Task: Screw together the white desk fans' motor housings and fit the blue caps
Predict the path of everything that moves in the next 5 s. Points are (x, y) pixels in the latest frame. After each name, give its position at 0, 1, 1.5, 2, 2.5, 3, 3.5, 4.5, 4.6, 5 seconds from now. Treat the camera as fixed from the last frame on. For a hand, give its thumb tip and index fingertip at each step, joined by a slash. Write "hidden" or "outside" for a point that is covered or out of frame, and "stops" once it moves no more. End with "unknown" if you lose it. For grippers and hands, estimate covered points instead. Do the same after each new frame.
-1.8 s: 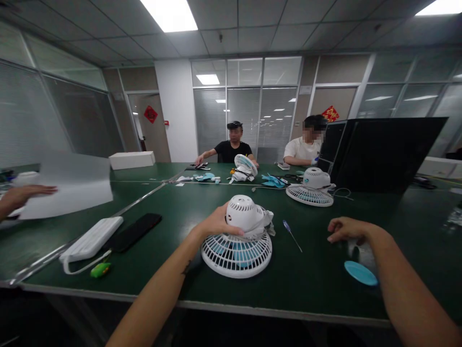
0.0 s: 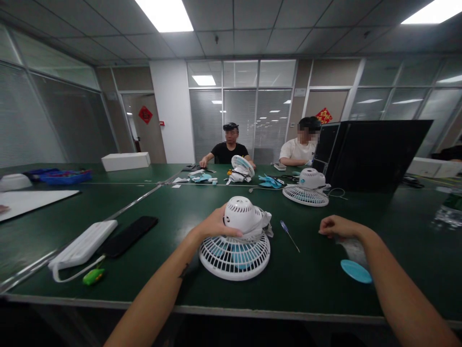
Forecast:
round blue cap: (356, 271) (356, 271) (356, 271) (356, 271) (356, 271) (356, 270) (328, 240) (239, 199) stops
right hand: (317, 234)/(322, 234) (249, 199)/(246, 202) (246, 199)/(249, 205) (263, 204)/(260, 202) (346, 261)/(338, 251) (347, 270)/(339, 257) (325, 243)/(320, 231) (237, 204)/(233, 196) stops

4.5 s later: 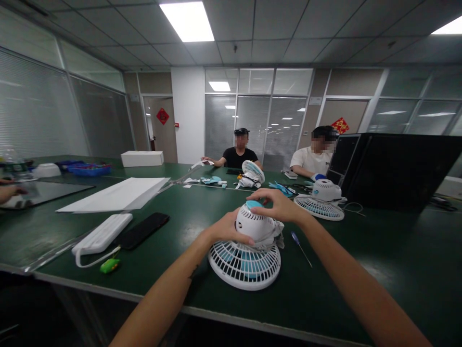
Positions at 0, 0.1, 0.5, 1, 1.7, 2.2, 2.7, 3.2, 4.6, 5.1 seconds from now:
round blue cap: (254, 205) (254, 205) (254, 205) (259, 198) (289, 225) stops
small screwdriver with translucent handle: (300, 248) (300, 248) (300, 248) (300, 248) (300, 248) (298, 241) (293, 230) (291, 231) (292, 217) (293, 213)
left hand: (252, 245)/(255, 210) (253, 245)/(254, 211) (252, 245)/(255, 211) (251, 246)/(254, 211) (251, 245)/(255, 212) (252, 246)/(255, 211) (246, 227)/(247, 206) (163, 222)/(157, 216) (164, 219)/(152, 205) (164, 218)/(151, 205)
right hand: (250, 210)/(246, 201) (250, 210)/(246, 202) (252, 212)/(244, 203) (259, 195)/(256, 190) (287, 229)/(299, 230) (283, 231)/(291, 233) (282, 221)/(291, 226) (280, 221)/(287, 225) (284, 207)/(291, 212) (285, 204)/(291, 209)

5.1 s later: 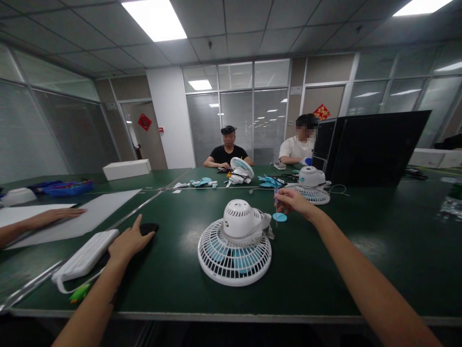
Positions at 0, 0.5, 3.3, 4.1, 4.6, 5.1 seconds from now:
small screwdriver with translucent handle: (276, 204) (271, 189) (250, 179) stops
right hand: (271, 196)/(278, 200) (271, 179)/(275, 182) (244, 177)/(246, 175) (244, 177)/(245, 174) (244, 178)/(244, 173) (243, 178)/(246, 176)

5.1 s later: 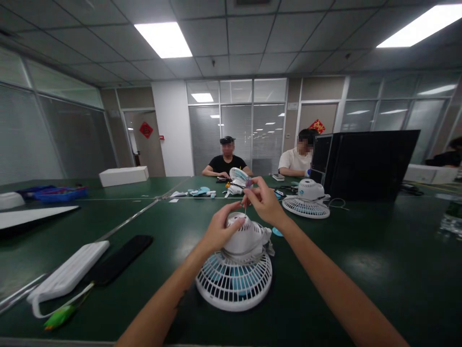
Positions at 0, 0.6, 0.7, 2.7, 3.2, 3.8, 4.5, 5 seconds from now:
left hand: (243, 218)/(243, 204) (248, 229)/(247, 216) (248, 229)/(247, 217) (252, 212)/(251, 217) stops
right hand: (244, 190)/(248, 188) (241, 188)/(242, 175) (243, 187)/(243, 174) unknown

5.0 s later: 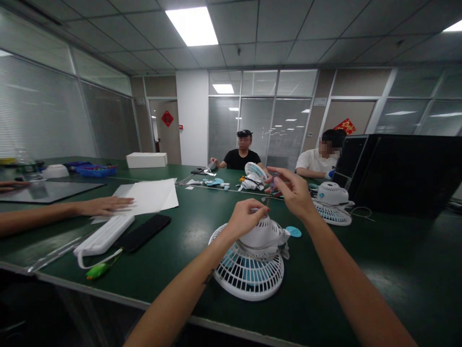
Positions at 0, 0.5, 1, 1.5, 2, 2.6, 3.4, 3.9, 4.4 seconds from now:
left hand: (265, 209)/(270, 214) (258, 208)/(269, 208) (257, 210)/(269, 210) (256, 212)/(268, 210) (256, 212)/(268, 210) (256, 212)/(268, 210) (263, 212)/(265, 214) stops
right hand: (270, 179)/(266, 171) (270, 179)/(265, 171) (269, 180)/(267, 171) (269, 179)/(271, 175) (266, 181)/(276, 171) (272, 178)/(270, 172) (269, 181)/(273, 176) (266, 182)/(272, 177) (272, 176)/(279, 173)

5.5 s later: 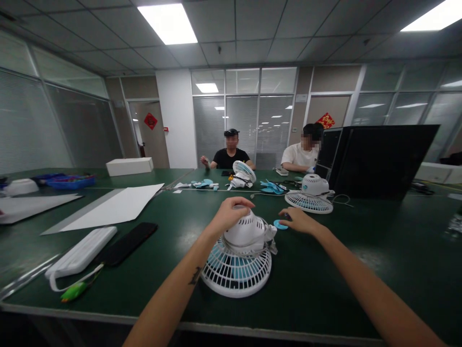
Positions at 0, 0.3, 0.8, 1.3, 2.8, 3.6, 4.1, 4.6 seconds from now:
round blue cap: (281, 225) (281, 223) (280, 228) (260, 200) (241, 209) (245, 210) (238, 211) (242, 210)
left hand: (248, 211)/(254, 209) (247, 209)/(253, 207) (243, 198)/(251, 207) (238, 197)/(247, 197) (239, 207)/(245, 196) (240, 201)/(247, 204) (242, 206)/(246, 204) (240, 203)/(250, 206)
right hand: (279, 222)/(279, 218) (277, 226)/(281, 222) (277, 236)/(278, 228) (260, 207)/(260, 201) (243, 209)/(235, 206) (248, 206)/(240, 205) (248, 232)/(253, 223) (248, 232)/(253, 223)

